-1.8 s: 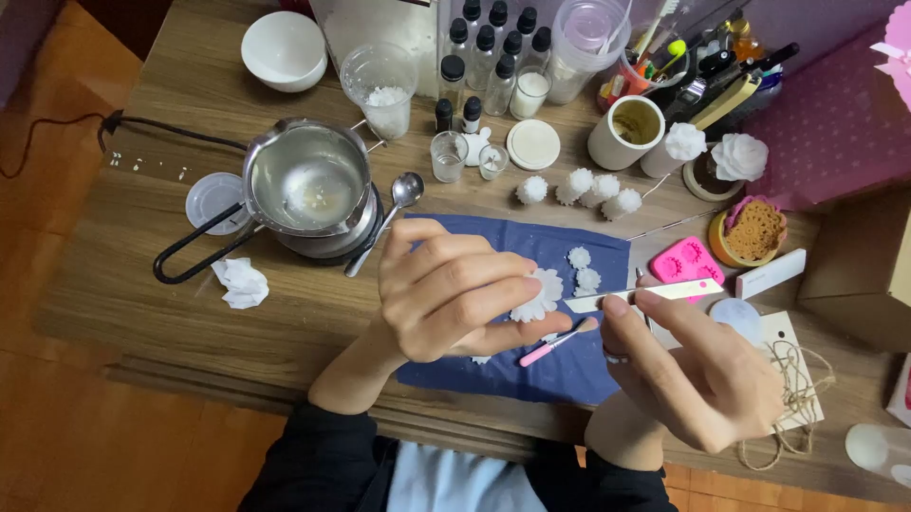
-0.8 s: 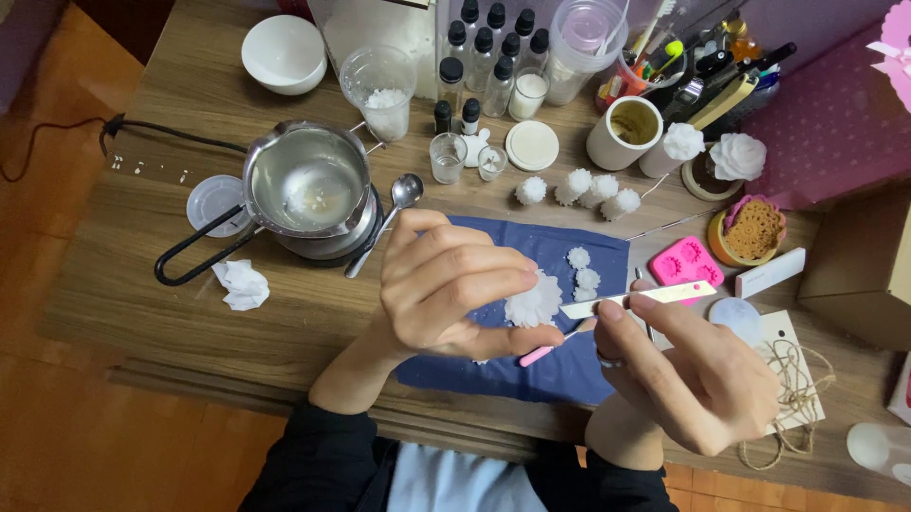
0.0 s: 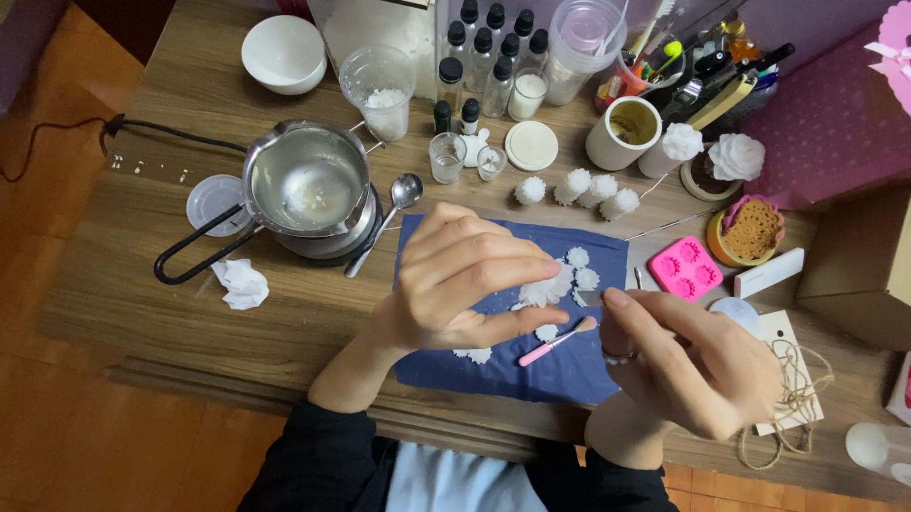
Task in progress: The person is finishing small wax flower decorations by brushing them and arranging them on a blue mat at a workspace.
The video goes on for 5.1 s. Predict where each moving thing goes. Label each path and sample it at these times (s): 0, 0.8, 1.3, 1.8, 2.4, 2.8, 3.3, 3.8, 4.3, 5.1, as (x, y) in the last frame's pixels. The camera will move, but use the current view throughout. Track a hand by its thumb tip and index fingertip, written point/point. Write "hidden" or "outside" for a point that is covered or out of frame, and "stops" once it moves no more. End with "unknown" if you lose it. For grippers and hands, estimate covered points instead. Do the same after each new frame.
white wax flower: (547, 286) (540, 257) (539, 260) (539, 260) (540, 261) (539, 262) (515, 194) (511, 213) (515, 217) (528, 250)
flat metal blade: (591, 297) (586, 270) (575, 265) (576, 263) (574, 266) (574, 264) (633, 324) (661, 351) (666, 349) hidden
pink-handled brush: (557, 341) (557, 341) (557, 341) (557, 341) (557, 341) (557, 341) (557, 341) (557, 341) (549, 352) (614, 288)
left hand: (575, 314)/(553, 270) (544, 252)/(559, 241) (549, 258)/(556, 244) (549, 258)/(558, 242) (550, 262)/(559, 246) (552, 258)/(560, 246) (526, 201)/(544, 181) (515, 219)/(531, 209) (525, 231)/(553, 201) (540, 267)/(567, 228)
right hand: (641, 319)/(616, 296) (651, 267)/(603, 258) (631, 268)/(599, 255) (659, 275)/(598, 256) (624, 284)/(597, 257) (659, 276)/(596, 256) (687, 312)/(681, 289) (664, 349)/(670, 312) (594, 343)/(580, 336) (573, 266)/(573, 251)

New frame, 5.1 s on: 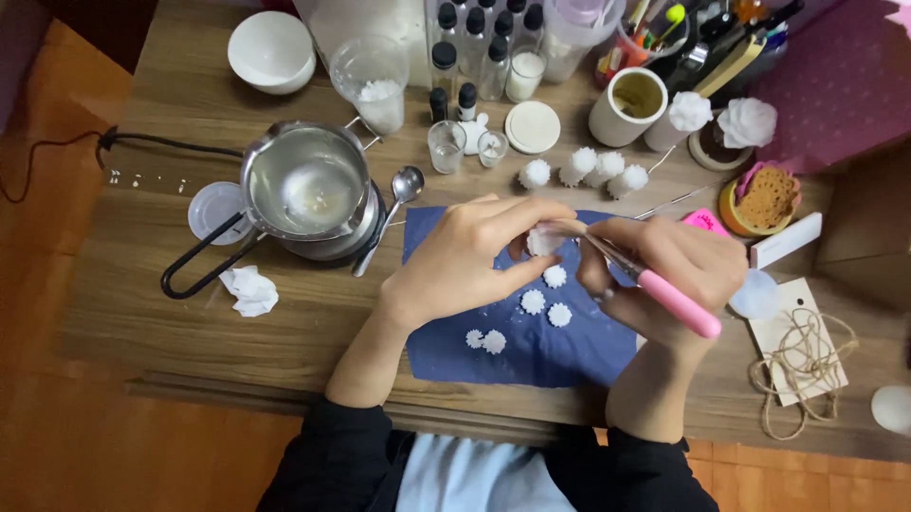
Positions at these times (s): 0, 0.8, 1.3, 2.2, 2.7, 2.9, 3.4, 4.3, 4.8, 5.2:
pink-handled brush: (641, 277) (637, 301) (634, 294) (677, 289) (619, 325) (636, 301) (638, 323) (687, 332) (632, 328) (649, 349)
left hand: (556, 257)/(583, 215) (546, 251)/(570, 224) (549, 249)/(568, 218) (563, 269)/(576, 229) (533, 257)/(572, 226) (562, 261)/(571, 232) (545, 246)/(587, 217) (566, 254)/(593, 252) (562, 238)/(572, 220) (566, 244)/(570, 231)
right hand: (590, 253)/(590, 239) (596, 278)/(583, 289) (580, 266)/(585, 274) (618, 236)/(621, 236) (561, 272)/(553, 270) (579, 257)/(582, 245) (580, 266)/(579, 259) (602, 270)/(612, 266) (573, 251)/(598, 290) (597, 265)/(603, 302)

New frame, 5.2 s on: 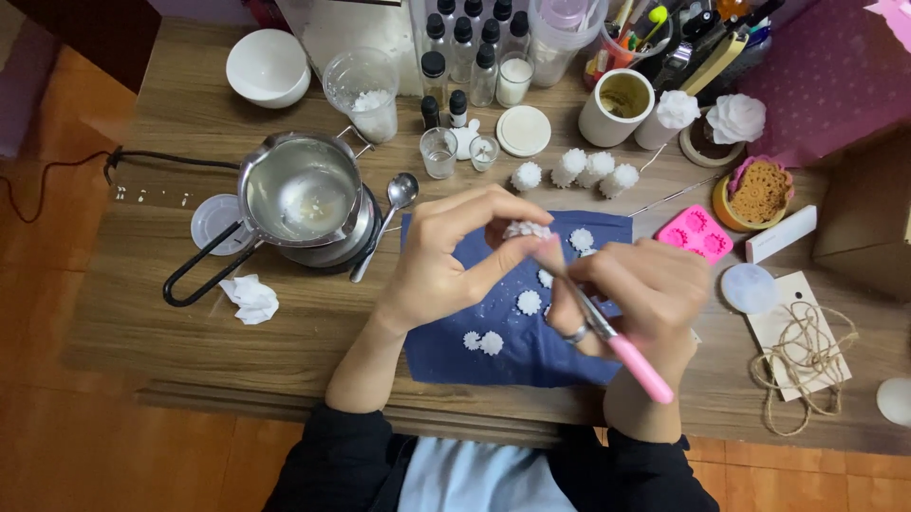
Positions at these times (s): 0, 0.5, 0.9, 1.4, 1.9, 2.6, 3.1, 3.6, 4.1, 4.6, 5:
white wax flower: (527, 230) (530, 240) (533, 233) (518, 227) (529, 236) (529, 234) (528, 202) (577, 184) (622, 173) stops
pink-handled brush: (608, 333) (624, 336) (590, 339) (582, 333) (626, 324) (627, 328) (515, 324) (866, 313) (891, 353) outside (898, 344)
left hand: (541, 240)/(545, 227) (538, 246)/(541, 238) (540, 235)/(534, 211) (530, 231)/(523, 209) (545, 243)/(554, 228) (542, 242)/(551, 218) (527, 201)/(546, 175) (589, 198)/(581, 176) (639, 182)/(629, 164) (630, 186)/(630, 158) (591, 222)/(599, 212)
right hand: (575, 259)/(582, 295) (581, 266)/(591, 282) (532, 282)/(557, 301) (533, 274)/(554, 298) (581, 257)/(597, 274) (581, 258)/(594, 281) (505, 304)/(505, 296) (821, 224)/(849, 269) (849, 290)/(860, 308) (867, 275)/(880, 311) (848, 272)/(868, 296)

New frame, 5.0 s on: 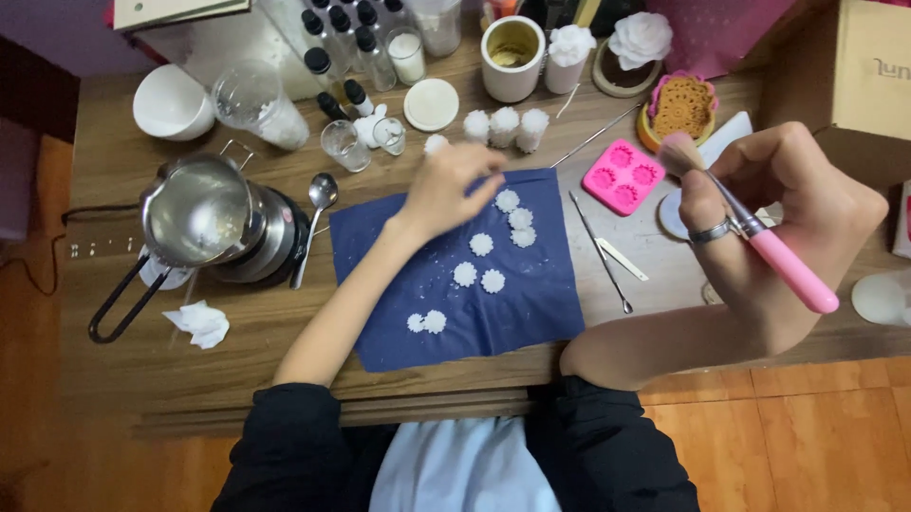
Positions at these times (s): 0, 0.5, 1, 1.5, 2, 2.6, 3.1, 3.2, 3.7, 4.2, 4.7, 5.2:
white wax flower: (507, 201) (499, 195) (408, 185) (379, 205) (395, 203) (386, 192) (377, 194) (387, 193) (384, 192) (381, 191) (379, 190) (374, 189)
pink-handled brush: (753, 230) (697, 232) (510, 246) (482, 235) (471, 239) (461, 246) (491, 268) (474, 276) (444, 266) (458, 256) (469, 258) (464, 265)
left hand: (502, 177)/(508, 165) (501, 208)/(520, 172) (431, 205)/(412, 144) (413, 217)/(380, 171) (416, 216)/(391, 172) (412, 211)/(382, 163) (400, 219)/(371, 164) (415, 219)/(381, 167) (398, 203)/(384, 167) (380, 183)/(382, 161) (387, 190)/(385, 165) (382, 189)/(377, 164)
right hand: (687, 166)/(724, 188) (631, 167)/(669, 188) (445, 228)/(452, 218) (424, 194)/(437, 198) (411, 213)/(419, 201) (395, 223)/(412, 213) (423, 212)/(438, 224) (411, 235)/(431, 227) (401, 215)/(398, 208) (411, 193)/(417, 200) (424, 185)/(413, 201) (428, 197)/(416, 215)

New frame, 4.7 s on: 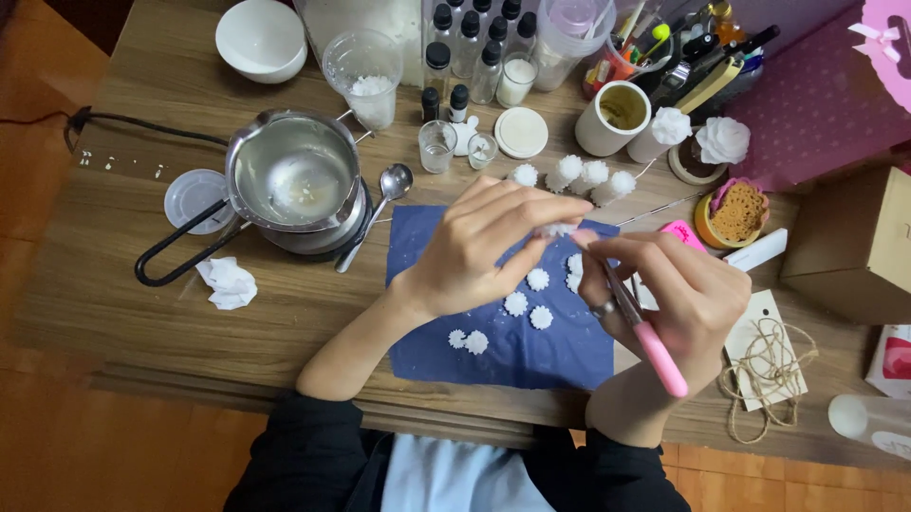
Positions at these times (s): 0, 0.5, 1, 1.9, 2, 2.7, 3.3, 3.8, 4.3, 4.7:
pink-handled brush: (638, 321) (629, 326) (630, 333) (636, 345) (624, 329) (624, 332) (655, 364) (629, 351) (620, 338) (621, 342)
left hand: (548, 226)/(578, 210) (555, 227)/(574, 207) (554, 225)/(572, 209) (565, 238)/(581, 225) (562, 236)/(579, 227) (569, 238)/(576, 224) (562, 237)/(560, 227) (562, 236)/(578, 214) (558, 234)/(565, 211) (558, 234)/(564, 208)
right hand: (601, 237)/(590, 250) (599, 249)/(590, 264) (592, 235)/(598, 270) (590, 250)/(600, 280) (587, 246)/(593, 278) (580, 248)/(583, 277) (593, 252)/(611, 279) (559, 261)/(578, 278) (547, 258)/(570, 281) (552, 262)/(569, 285)

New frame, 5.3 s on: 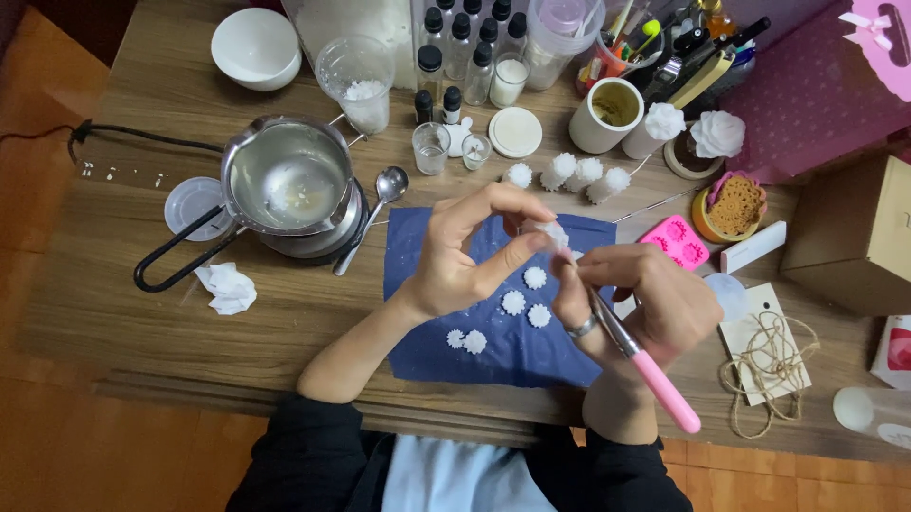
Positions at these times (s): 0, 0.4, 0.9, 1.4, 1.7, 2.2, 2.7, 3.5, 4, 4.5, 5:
pink-handled brush: (632, 350) (645, 355) (640, 348) (645, 351) (616, 335) (624, 334) (627, 331) (635, 336) (628, 334) (618, 334) (651, 341)
right hand: (555, 262)/(572, 278) (562, 260)/(580, 273) (553, 262)/(575, 275) (557, 270)/(580, 280) (538, 261)/(557, 286) (540, 261)/(559, 279) (545, 257)/(566, 275) (546, 262)/(571, 274) (548, 264)/(570, 282) (543, 258)/(563, 282) (566, 249)/(594, 271)

